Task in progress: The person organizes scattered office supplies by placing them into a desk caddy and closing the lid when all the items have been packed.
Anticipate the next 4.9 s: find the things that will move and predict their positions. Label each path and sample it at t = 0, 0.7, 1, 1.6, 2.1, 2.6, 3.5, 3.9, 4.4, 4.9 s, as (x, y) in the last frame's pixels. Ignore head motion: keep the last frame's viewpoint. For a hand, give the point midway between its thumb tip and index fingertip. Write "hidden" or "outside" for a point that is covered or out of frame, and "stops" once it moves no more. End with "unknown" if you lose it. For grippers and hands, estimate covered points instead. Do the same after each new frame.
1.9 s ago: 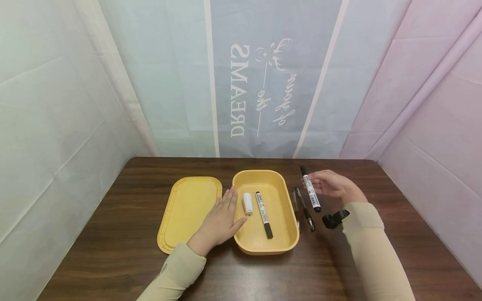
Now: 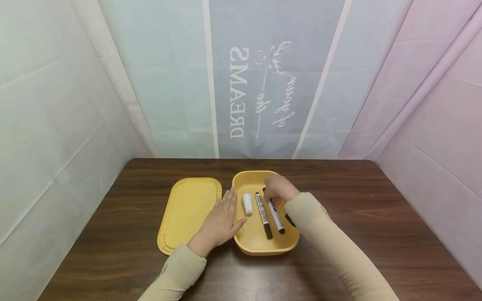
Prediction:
right hand: (271, 200) (271, 204) (272, 205) (271, 206) (267, 200) (263, 195) (284, 182) (294, 186) (302, 193) (308, 197)

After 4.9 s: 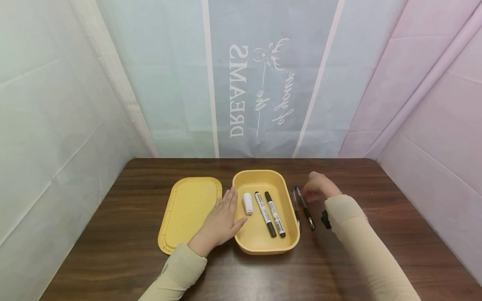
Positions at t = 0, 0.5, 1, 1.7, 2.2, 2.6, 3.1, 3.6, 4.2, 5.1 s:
clear pen with black grip: (306, 209) (306, 209) (304, 209) (302, 213) (302, 211) (304, 209) (306, 210) (308, 207) (311, 204) (313, 200)
right hand: (309, 193) (311, 197) (310, 201) (306, 206) (306, 204) (309, 205) (309, 205) (311, 201) (316, 199) (318, 196)

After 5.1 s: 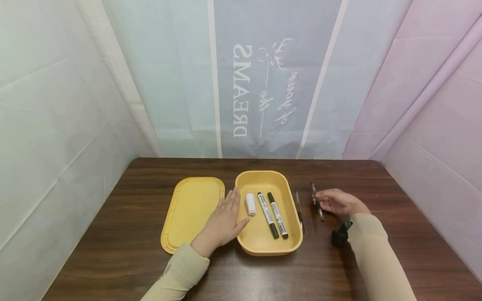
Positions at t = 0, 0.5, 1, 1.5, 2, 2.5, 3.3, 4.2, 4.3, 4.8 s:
clear pen with black grip: (317, 201) (309, 196) (296, 191) (282, 192) (270, 202) (263, 215) (263, 216) (262, 220) stops
right hand: (322, 197) (313, 191) (298, 186) (284, 188) (271, 198) (263, 208) (264, 209) (266, 207) (264, 206) (266, 196)

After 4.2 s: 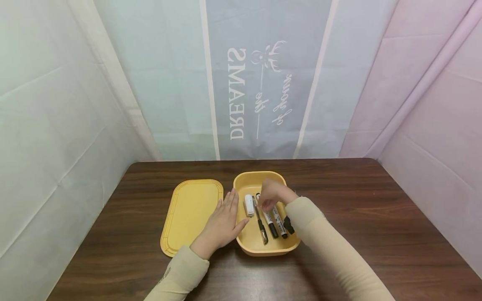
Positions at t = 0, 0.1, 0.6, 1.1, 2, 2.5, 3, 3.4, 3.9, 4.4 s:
right hand: (263, 208) (262, 207) (263, 197) (270, 187) (291, 184) (297, 188) (308, 195) (303, 201) stops

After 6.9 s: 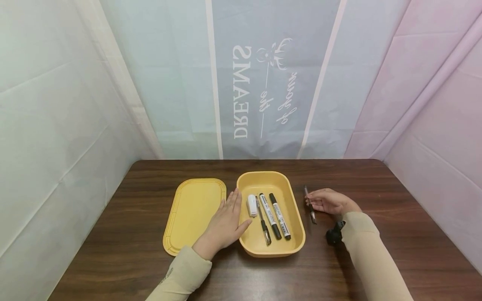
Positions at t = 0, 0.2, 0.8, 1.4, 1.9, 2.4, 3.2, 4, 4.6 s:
clear pen with black grip: (310, 205) (309, 202) (303, 192) (283, 192) (269, 211) (268, 218) stops
right hand: (313, 198) (311, 195) (303, 184) (281, 186) (270, 205) (269, 208) (267, 205) (203, 224) (198, 239)

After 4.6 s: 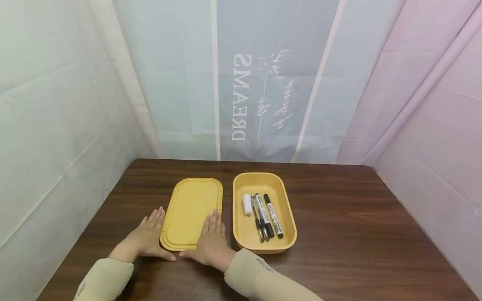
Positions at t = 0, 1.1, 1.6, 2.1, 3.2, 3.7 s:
yellow plastic lid: (192, 213) (194, 213) (195, 212) (186, 212) (184, 213) (177, 194)
right hand: (196, 236) (208, 235) (207, 235) (202, 237) (206, 234) (202, 216)

